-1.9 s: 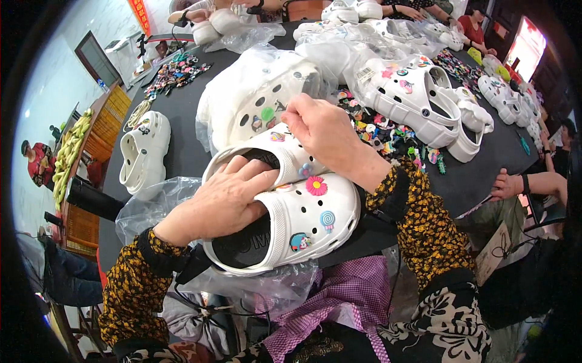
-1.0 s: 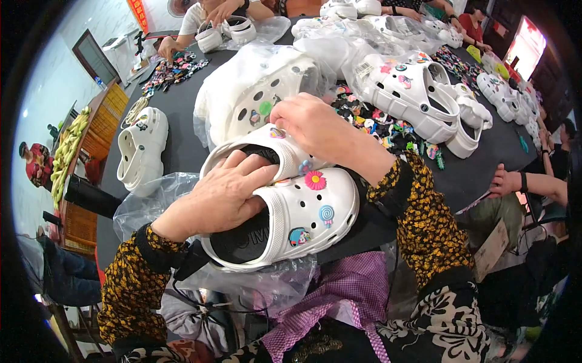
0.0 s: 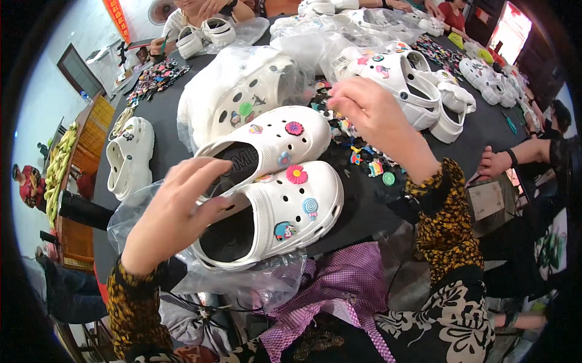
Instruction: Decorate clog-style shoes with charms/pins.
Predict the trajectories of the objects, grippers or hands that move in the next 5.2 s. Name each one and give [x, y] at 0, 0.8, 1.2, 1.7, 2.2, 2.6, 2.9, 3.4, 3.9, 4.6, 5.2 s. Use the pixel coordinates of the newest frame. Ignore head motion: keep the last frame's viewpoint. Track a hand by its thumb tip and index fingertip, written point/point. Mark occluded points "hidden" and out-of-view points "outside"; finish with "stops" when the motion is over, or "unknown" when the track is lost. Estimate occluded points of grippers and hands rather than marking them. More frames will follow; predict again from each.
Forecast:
left hand: [216, 204]/[223, 164] [166, 322]/[169, 321] outside [266, 343]/[267, 343] [251, 345]/[252, 344] [237, 342]/[238, 342] [230, 341]/[233, 341] [226, 336]/[234, 330] [355, 317]/[351, 305] [383, 334]/[389, 336] [386, 330]/[390, 332]
right hand: [330, 103]/[339, 104] [380, 302]/[376, 298] [522, 274]/[523, 261] [463, 285]/[443, 272] [400, 342]/[401, 339] [414, 341]/[411, 328] [423, 360]/[408, 353] outside [406, 358]/[399, 354] [407, 354]/[395, 354] [404, 354]/[394, 354]

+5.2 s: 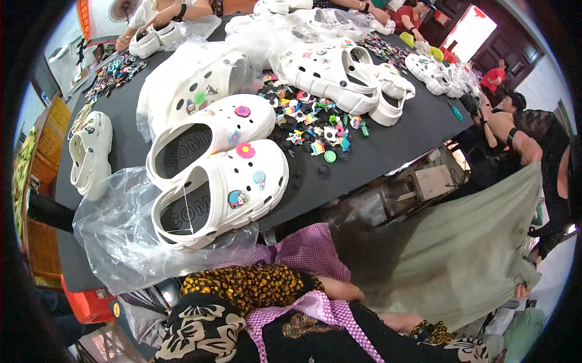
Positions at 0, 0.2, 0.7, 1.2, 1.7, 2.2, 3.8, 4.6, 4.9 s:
left hand: [351, 306]/[356, 308] [353, 309]/[359, 305] [352, 309]/[357, 307] [349, 317]/[352, 309] [353, 317]/[357, 308] [316, 311]/[317, 306] [343, 296]/[340, 298] [303, 298]/[316, 293] [264, 313]/[279, 308]
right hand: [376, 329]/[365, 330] [376, 329]/[367, 334] [378, 330]/[370, 333] [372, 331]/[366, 334] [368, 333]/[364, 332] [361, 331]/[364, 330] [361, 322]/[369, 322] [409, 224]/[404, 219] [387, 156]/[380, 150]

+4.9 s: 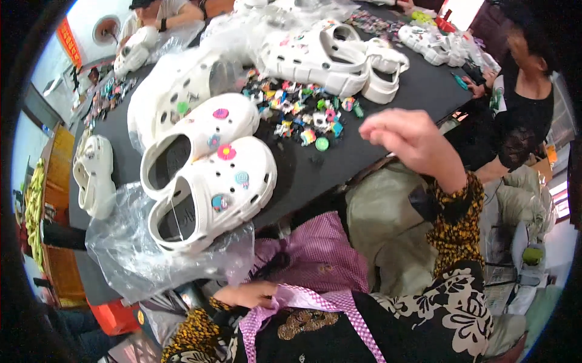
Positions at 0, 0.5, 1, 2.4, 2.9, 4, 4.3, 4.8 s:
black rectangular charm: hidden hidden hidden hidden hidden hidden [295, 119] [261, 153]
left hand: [274, 306]/[289, 300] [244, 342]/[257, 317] [199, 362]/outside outside [159, 305]/[168, 309] [218, 214]/[195, 225] [218, 214]/[196, 225] [219, 215]/[198, 222]
right hand: [375, 135]/[368, 129] [391, 304]/[366, 305] [404, 318]/[387, 321] [486, 329]/[468, 345] [345, 156]/[332, 157] [303, 129]/[301, 121] [301, 121]/[297, 113] [267, 159]/[266, 145]

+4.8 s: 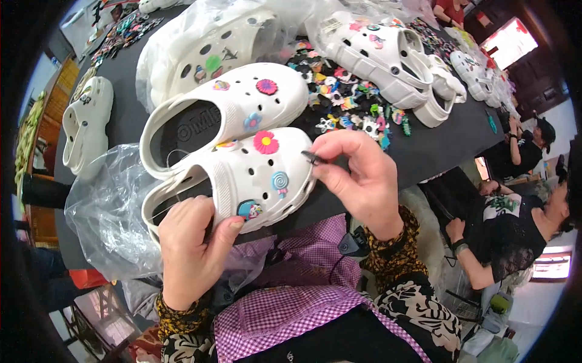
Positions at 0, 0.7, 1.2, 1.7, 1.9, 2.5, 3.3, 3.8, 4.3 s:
black rectangular charm: [312, 158] [287, 171] [281, 166] [271, 195] [270, 195] [264, 189] [256, 166] [250, 169] [251, 170]
right hand: [317, 167]/[322, 151] [303, 175]/[300, 167] [299, 171]/[299, 164] [283, 212]/[281, 205] [282, 216]/[274, 207] [279, 200]/[273, 187] [267, 176]/[268, 165] [269, 177]/[262, 163] [272, 180]/[263, 166]

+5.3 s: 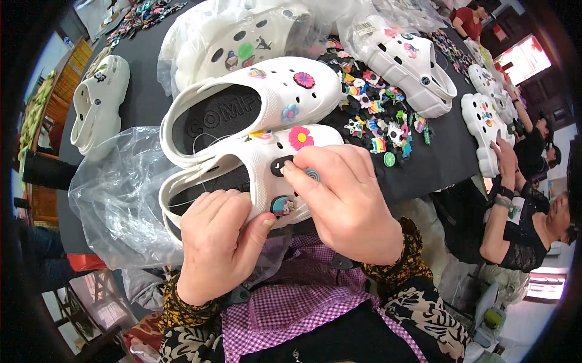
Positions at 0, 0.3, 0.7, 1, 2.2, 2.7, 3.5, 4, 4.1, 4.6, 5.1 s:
left hand: [271, 218]/[253, 214] [269, 219]/[253, 215] [272, 221]/[257, 211] [271, 220]/[255, 213] [258, 213]/[235, 221] [249, 213]/[224, 223] [266, 213]/[244, 217] [266, 210]/[244, 218] [261, 209]/[241, 217] [217, 204]/[211, 196] [237, 150]/[233, 123]
right hand: [307, 202]/[300, 166] [317, 196]/[301, 174] [317, 205]/[301, 185] [300, 218]/[296, 202] [283, 214]/[287, 200] [289, 187]/[284, 154] [322, 171]/[306, 164] [292, 203]/[288, 185] [286, 207]/[287, 188] [399, 127]/[397, 116] [364, 99]/[361, 94]

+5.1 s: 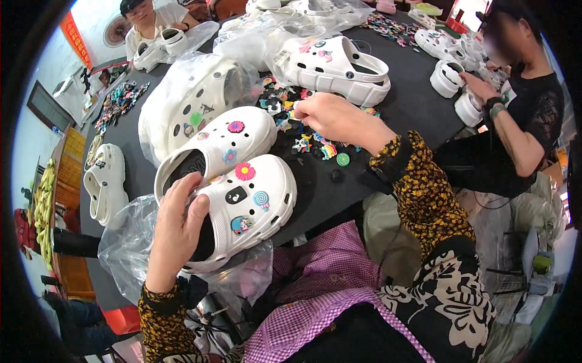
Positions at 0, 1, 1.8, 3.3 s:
small black charm: hidden [243, 112] [230, 123] [229, 127]
left hand: [203, 198]/[198, 180] [205, 199]/[211, 173] stops
right hand: [304, 120]/[301, 115] [252, 114]/[252, 109] [240, 119]/[235, 117] [240, 122]/[237, 120]

